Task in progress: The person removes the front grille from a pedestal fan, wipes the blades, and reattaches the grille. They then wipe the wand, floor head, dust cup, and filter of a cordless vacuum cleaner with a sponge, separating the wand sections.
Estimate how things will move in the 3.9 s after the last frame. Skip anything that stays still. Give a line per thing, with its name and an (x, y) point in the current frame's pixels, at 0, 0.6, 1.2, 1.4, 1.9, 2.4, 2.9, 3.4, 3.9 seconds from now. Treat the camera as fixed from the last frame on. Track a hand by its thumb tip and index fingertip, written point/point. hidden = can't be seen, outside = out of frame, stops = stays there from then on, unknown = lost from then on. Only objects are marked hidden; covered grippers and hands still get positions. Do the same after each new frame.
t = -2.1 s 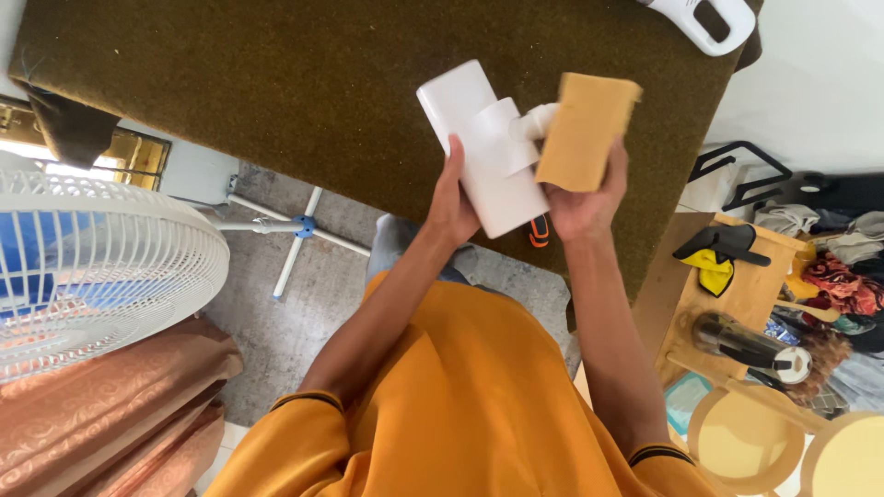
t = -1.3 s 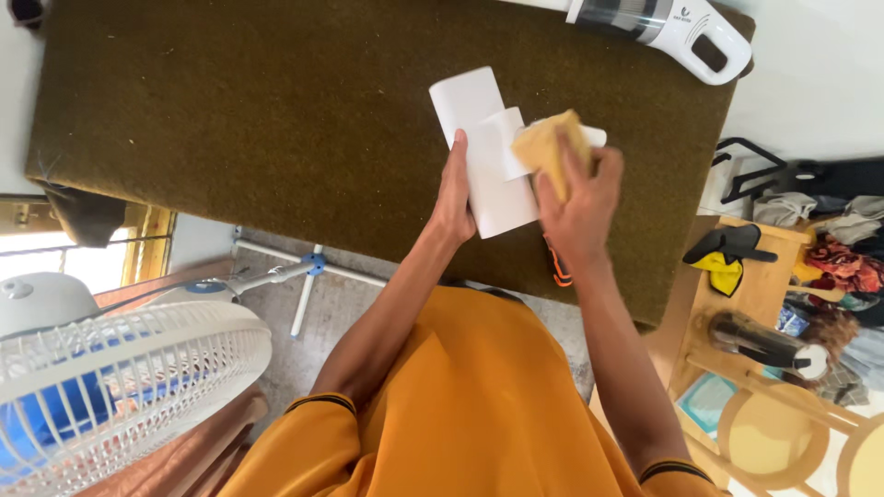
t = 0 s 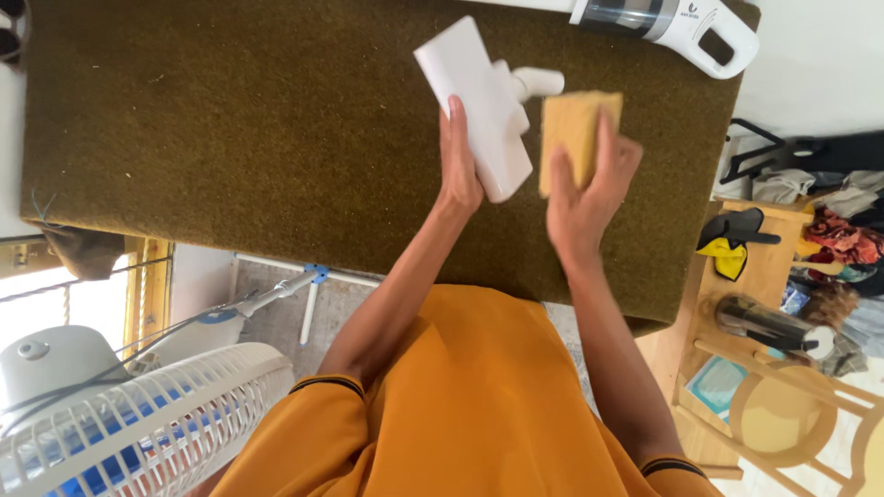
white vacuum floor head: (478, 110) (492, 122) (484, 125) (501, 135) (514, 133) (490, 144) (467, 139) (452, 144) (464, 150)
yellow sponge: (577, 138) (548, 122) (533, 127) (552, 103) (581, 87) (581, 86) (561, 117) (539, 131) (567, 107)
left hand: (455, 105)/(460, 86) (457, 118)/(502, 101) (464, 124)/(491, 98) (532, 174)/(510, 111) (499, 173)/(500, 107) (493, 191)/(497, 145) (476, 191)/(484, 142) (454, 168)/(470, 135) (457, 149)/(478, 131)
right hand: (558, 148)/(600, 109) (521, 152)/(549, 108) (524, 154)/(555, 108) (536, 122)/(583, 65) (568, 113)/(593, 45) (575, 105)/(606, 45) (547, 155)/(580, 99) (539, 161)/(544, 121) (542, 145)/(566, 99)

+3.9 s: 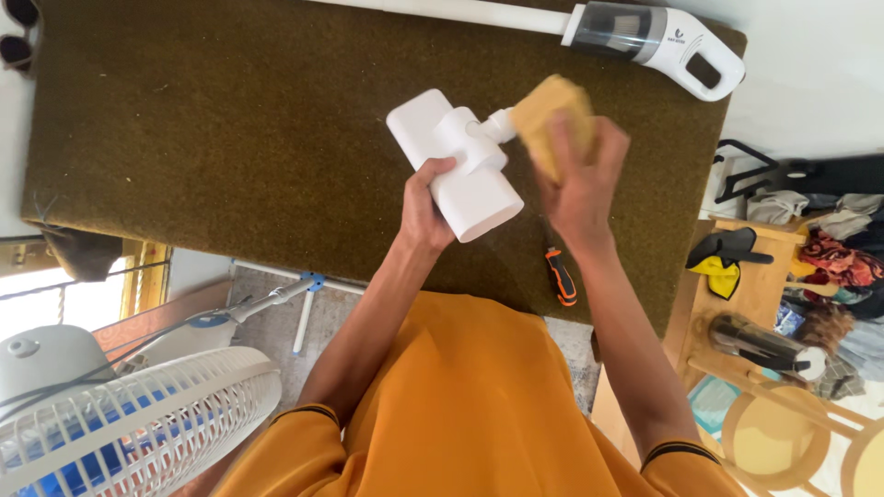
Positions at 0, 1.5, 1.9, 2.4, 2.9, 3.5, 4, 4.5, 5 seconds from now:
white vacuum floor head: (456, 163) (451, 175) (444, 164) (472, 164) (448, 171) (461, 195) (463, 201) (465, 184) (464, 174)
yellow sponge: (554, 124) (585, 134) (599, 145) (612, 123) (576, 140) (598, 128) (592, 134) (610, 129) (581, 146)
left hand: (449, 162)/(470, 145) (447, 192)/(454, 149) (435, 177)/(480, 156) (476, 201)/(471, 146) (458, 184)/(456, 158) (451, 180)/(489, 174) (455, 183)/(499, 182) (483, 189)/(445, 149) (473, 184)/(455, 152)
right hand: (531, 161)/(552, 117) (600, 130)/(578, 125) (584, 171)/(618, 114) (583, 139)/(641, 87) (551, 171)/(605, 131) (571, 151)/(627, 116) (568, 161)/(620, 103) (599, 134)/(631, 100) (559, 166)/(604, 113)

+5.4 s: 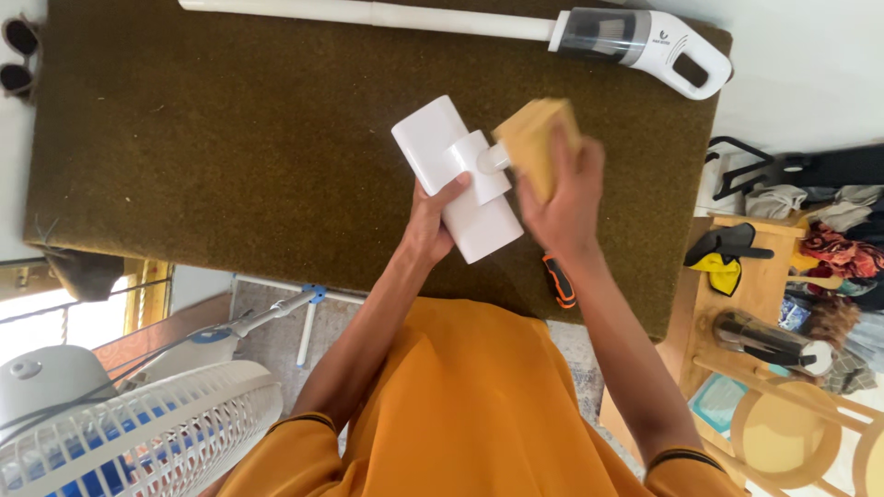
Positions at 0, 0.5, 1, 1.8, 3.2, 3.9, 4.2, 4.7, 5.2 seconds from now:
white vacuum floor head: (460, 177) (461, 169) (444, 180) (467, 175) (463, 186) (463, 171) (466, 179) (543, 184) (616, 167)
yellow sponge: (539, 144) (533, 162) (553, 161) (538, 143) (500, 156) (578, 143) (593, 197) (603, 221) (673, 196)
left hand: (466, 181)/(446, 149) (452, 158)/(435, 139) (422, 153)/(454, 152) (453, 166)/(479, 170) (462, 166)/(482, 159) (443, 154)/(426, 131) (450, 162)/(440, 144) (547, 170)/(509, 151) (628, 143)/(601, 137)
right hand: (524, 176)/(560, 118) (524, 192)/(540, 139) (538, 180)/(581, 133) (521, 182)/(540, 122) (503, 185)/(519, 127) (594, 154)/(580, 131) (608, 210)/(579, 187) (610, 231)/(609, 207) (683, 197)/(686, 180)

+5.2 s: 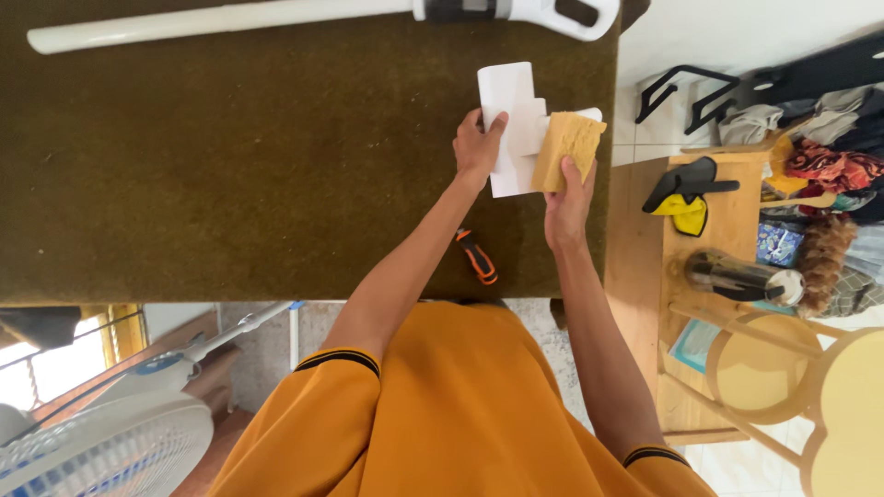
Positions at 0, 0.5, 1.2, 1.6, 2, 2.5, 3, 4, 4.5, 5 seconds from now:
white vacuum floor head: (514, 128) (529, 97) stops
yellow sponge: (568, 150) (576, 112) (546, 195) (535, 200) stops
white wand tube section: (131, 29) (131, 29) (131, 29) (131, 29) (131, 29) (131, 29) (131, 29) (84, 48) (82, 98) (135, 104)
white wand tube section: (320, 8) (320, 8) (320, 8) (320, 8) (320, 8) (320, 8) (320, 8) (327, 26) (344, 26) (321, 17)
left hand: (511, 103)/(491, 101) (535, 64)/(516, 56) (488, 180)/(482, 158) (469, 195)/(471, 176) (419, 185)/(422, 162) (270, 105)/(251, 65) (220, 46)/outside (237, 59)/(233, 46) (204, 78)/(202, 81) (240, 77)/(246, 70)
right hand: (570, 151)/(577, 131) (578, 101)/(584, 89) (528, 207)/(561, 183) (508, 212)/(550, 188) (438, 203)/(462, 173) (303, 113)/(299, 65) (227, 34)/outside (244, 47)/(243, 36) (260, 40)/(258, 31) (233, 42)/outside

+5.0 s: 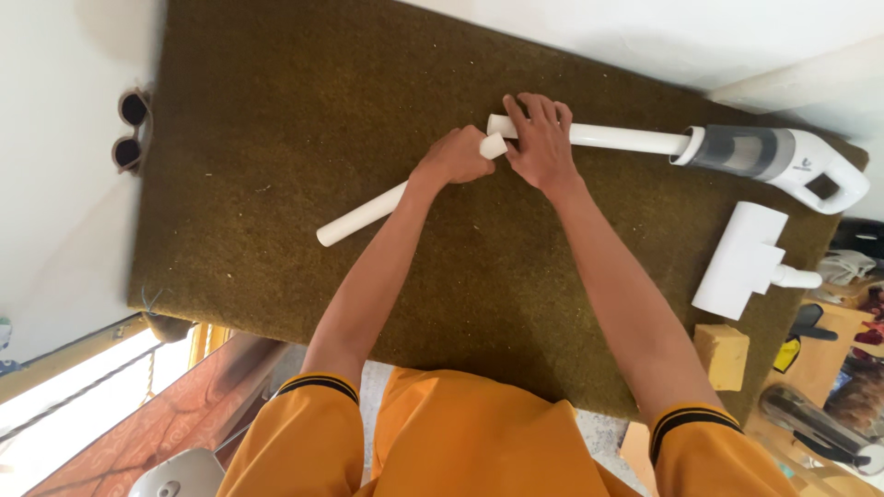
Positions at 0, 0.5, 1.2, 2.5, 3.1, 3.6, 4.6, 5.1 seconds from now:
white wand tube section: (410, 191) (487, 240) (588, 296) (710, 293) (709, 272) (701, 271) stops
white wand tube section: (591, 135) (585, 136) (585, 136) (585, 136) (585, 136) (585, 136) (585, 136) (631, 71)
white handheld vacuum body with dust cup: (785, 157) (785, 157) (785, 157) (785, 157) (785, 157) (785, 157) (782, 157) (816, 170)
left hand: (487, 167)/(489, 158) (551, 174)/(535, 186) (636, 232)/(607, 208) (716, 305)/(716, 282) (713, 298)/(709, 282) (681, 282)/(679, 252) (657, 177)/(668, 142) (692, 150)/(657, 101)
right hand: (499, 137)/(499, 88) (520, 228)/(506, 214) (584, 325)/(571, 311) (705, 309)/(743, 300) (688, 309)/(715, 295) (664, 287)/(705, 267) (674, 169)/(712, 89) (704, 155)/(765, 97)

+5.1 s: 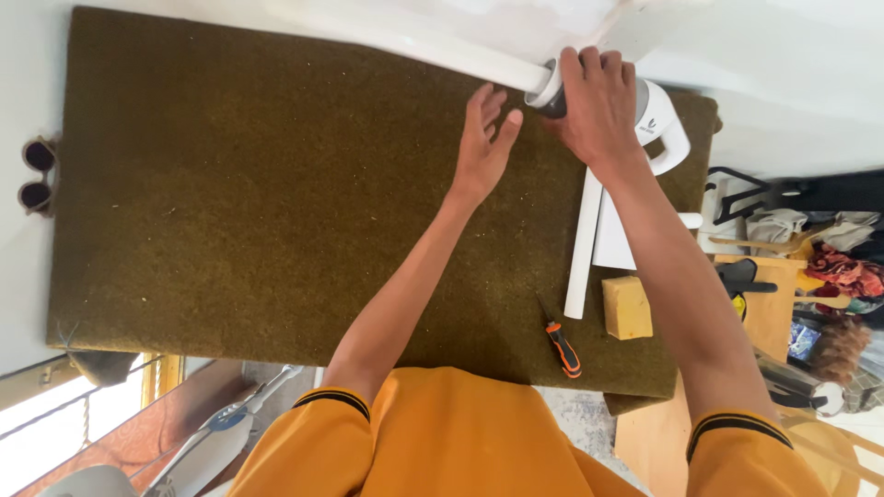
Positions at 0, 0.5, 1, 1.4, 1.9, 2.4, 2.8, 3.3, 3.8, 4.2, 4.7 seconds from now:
white wand tube section: (449, 50) (445, 107) (452, 151) (431, 169) (438, 154) (423, 148) (437, 146) (441, 176) (467, 200) (530, 220) (563, 228)
white handheld vacuum body with dust cup: (635, 110) (522, 251) (481, 318) (480, 329) (484, 320) (486, 323) (473, 297) (452, 283) (425, 278) stops
left hand: (520, 108)/(491, 76) (466, 163)/(481, 130) (466, 207)/(479, 204) (473, 205)/(463, 214) (483, 186)/(475, 202) (463, 166)/(456, 179) (473, 162)/(467, 174) (475, 203)/(463, 222) (491, 226)/(481, 225) (540, 245)/(531, 235) (569, 257)/(556, 249)
right hand: (545, 116)/(567, 54) (478, 220)/(511, 172) (450, 270)/(472, 234) (444, 288)/(457, 249) (449, 275)/(469, 248) (444, 284)/(463, 258) (429, 251)/(455, 225) (435, 194)/(444, 205) (486, 249)/(484, 232) (538, 277)/(544, 259) (550, 347)/(564, 331)

